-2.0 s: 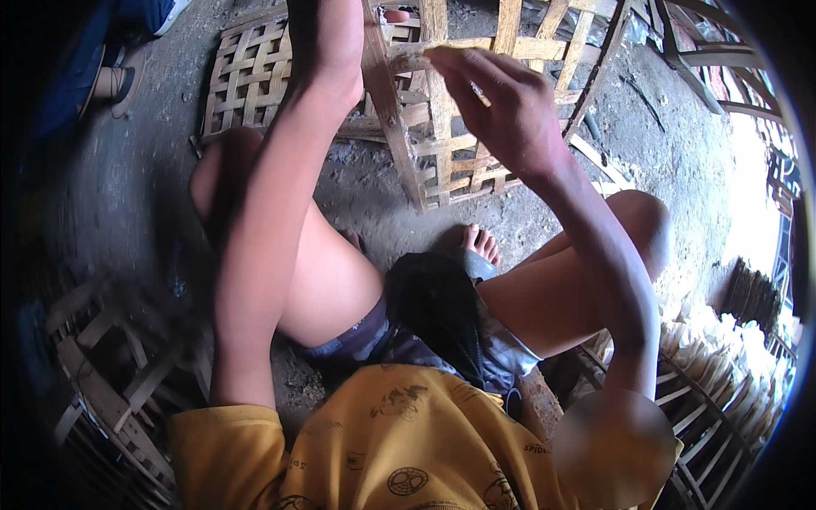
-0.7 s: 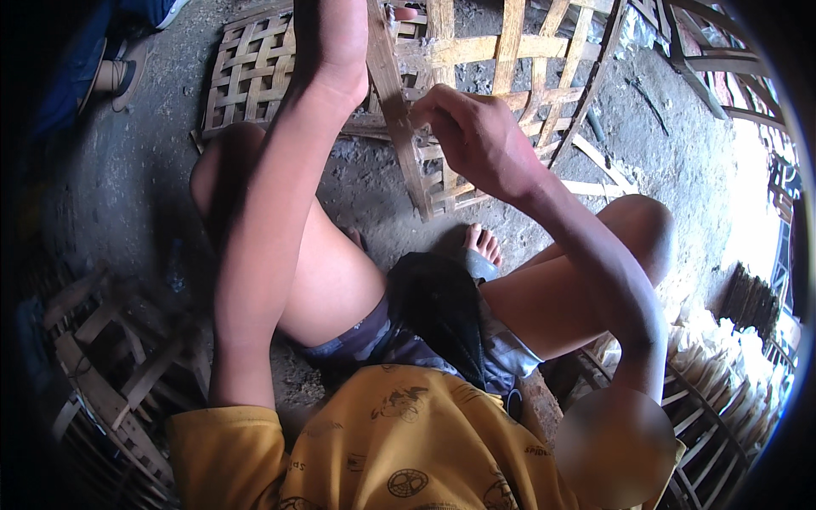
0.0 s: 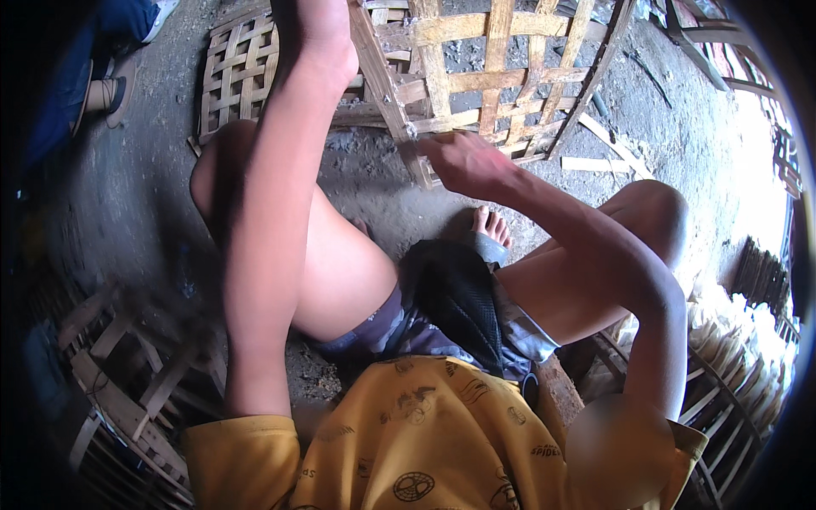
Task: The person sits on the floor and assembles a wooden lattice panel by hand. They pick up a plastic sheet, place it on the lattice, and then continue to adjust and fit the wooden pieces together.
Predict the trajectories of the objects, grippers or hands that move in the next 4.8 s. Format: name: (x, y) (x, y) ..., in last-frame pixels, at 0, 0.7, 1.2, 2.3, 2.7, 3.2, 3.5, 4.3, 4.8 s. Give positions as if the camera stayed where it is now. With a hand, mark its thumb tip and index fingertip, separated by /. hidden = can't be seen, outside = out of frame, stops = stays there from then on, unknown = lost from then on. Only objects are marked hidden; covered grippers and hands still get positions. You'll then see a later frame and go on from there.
woven bamboo lattice panel: (495, 46) (485, 44) (482, 49) (479, 54) (478, 50) (484, 48) (486, 51) (494, 43) (504, 40)
right hand: (441, 156)/(416, 151) (435, 132)/(429, 120) (431, 153)/(409, 145) (443, 132)/(436, 124) (444, 142)/(429, 132) (437, 136)/(416, 126) (444, 150)/(422, 143) (441, 143)/(409, 131) (447, 138)/(424, 124)

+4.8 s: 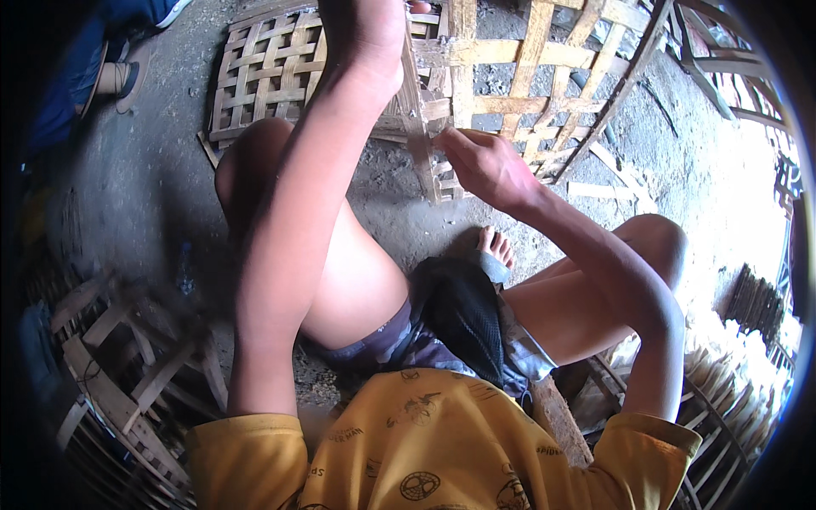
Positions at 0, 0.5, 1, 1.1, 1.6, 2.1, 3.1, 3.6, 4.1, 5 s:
woven bamboo lattice panel: (527, 70) (517, 68) (522, 69) (518, 70) (513, 65) stops
right hand: (460, 159)/(438, 144) (452, 158)/(435, 148) (451, 172)/(447, 167) (447, 174)/(446, 167) (449, 191)/(443, 180) (458, 169)/(454, 163) (453, 186)/(449, 186) (452, 178)/(447, 177) (446, 178)/(451, 170) (446, 179)/(441, 178)

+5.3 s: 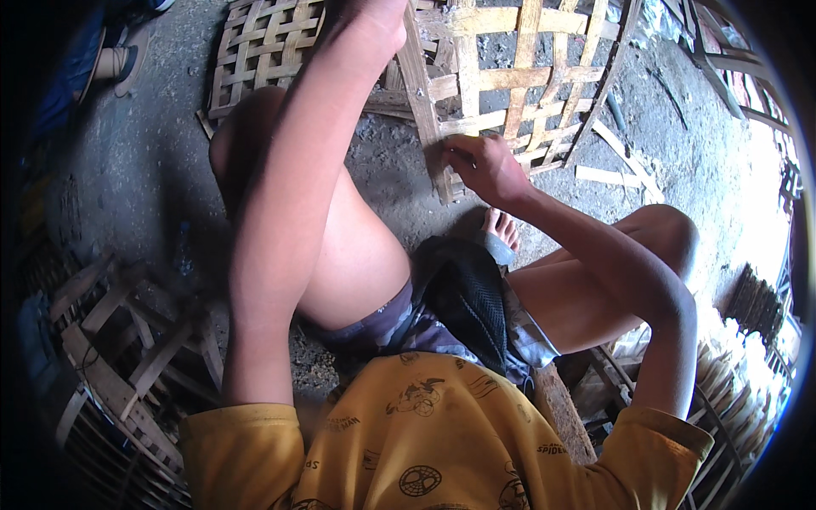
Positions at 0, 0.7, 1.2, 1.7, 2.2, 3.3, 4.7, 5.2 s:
right hand: (454, 156)/(451, 158) (479, 185)/(471, 179) (465, 191)/(459, 188) (478, 180)/(465, 174) (470, 173)/(469, 171) (467, 173)/(469, 169) (469, 171)/(445, 171) (426, 112)/(432, 89)

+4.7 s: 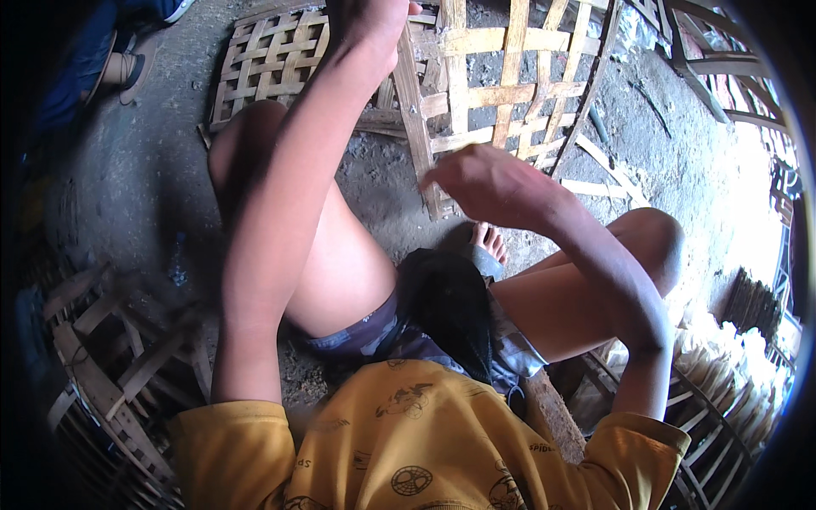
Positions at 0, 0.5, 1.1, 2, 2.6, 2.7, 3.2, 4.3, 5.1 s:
woven bamboo lattice panel: (513, 60) (506, 59) (505, 67) (498, 64) (493, 77) (488, 69) (494, 53) (537, 57) (560, 59)
left hand: outside outside outside (398, 10)/outside (407, 114)/(415, 88) (402, 104)/(405, 81) (413, 78)/(412, 63) (472, 85)/(465, 49) (486, 111)/(484, 86)
right hand: (452, 181)/(430, 181) (411, 125)/(416, 103) (472, 48)/(458, 39) (437, 43)/(409, 45) (471, 70)/(462, 68) (499, 81)/(515, 87) (513, 93)/(488, 88) (483, 39)/outside (500, 12)/(512, 17)

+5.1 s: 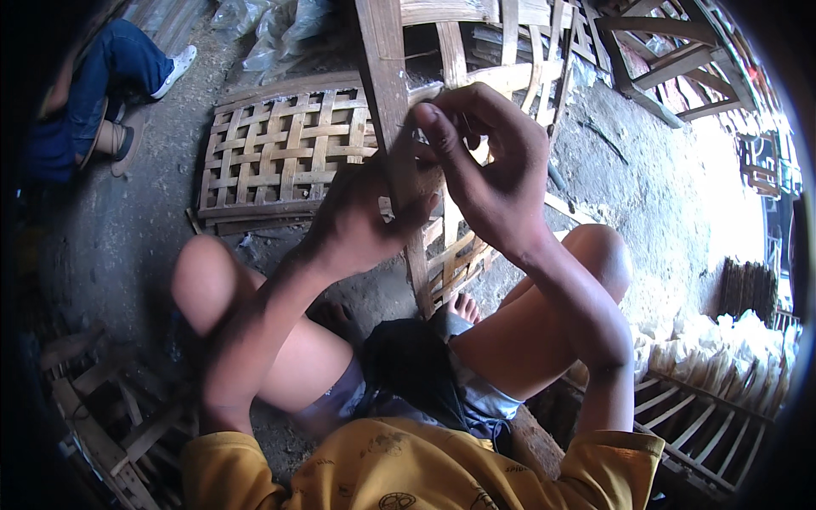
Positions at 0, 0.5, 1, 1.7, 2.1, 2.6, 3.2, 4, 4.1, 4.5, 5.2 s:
woven bamboo lattice panel: (485, 140) (478, 129) (493, 131) (500, 141) (505, 135) (479, 133) (466, 128) (479, 144) (481, 140) (481, 119) (463, 111)
left hand: (426, 202)/(422, 179) (416, 185)/(417, 149) (411, 140)/(409, 125) (431, 141)/(432, 134) (429, 137)/(419, 139) (385, 126)/(373, 113) (379, 118)/(366, 99) (378, 171)/(388, 152) (378, 174)/(389, 156) (380, 149)/(379, 127) (377, 160)/(375, 139)
right hand: (416, 123)/(430, 121) (455, 189)/(468, 182) (474, 267)/(475, 253) (535, 149)/(516, 138) (597, 177)/(586, 150) (477, 199)/(468, 182) (454, 173)/(466, 175) (432, 199)/(438, 192) (421, 194)/(429, 179) (396, 169)/(394, 163) (386, 139)/(406, 107)

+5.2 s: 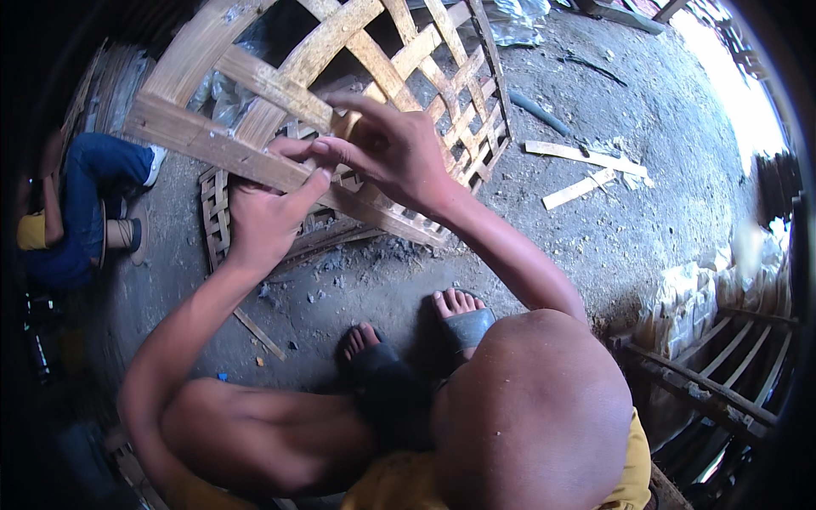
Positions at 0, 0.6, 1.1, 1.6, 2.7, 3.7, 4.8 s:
woven bamboo lattice panel: (395, 87) (397, 85) (407, 94) (469, 81) (413, 210) (401, 218) (395, 224)
left hand: (324, 176)/(315, 155) (317, 192)/(305, 171) (322, 198)/(311, 176) (353, 138)/(351, 113) (377, 232)/(365, 203) (382, 234)/(376, 215) (370, 223)/(358, 214)
right hand: (320, 151)/(331, 110) (342, 145)/(348, 126) (555, 89)/(552, 100) (559, 85)/(549, 78) (470, 200)/(470, 196) (449, 217)/(444, 213) (451, 218)/(447, 217)

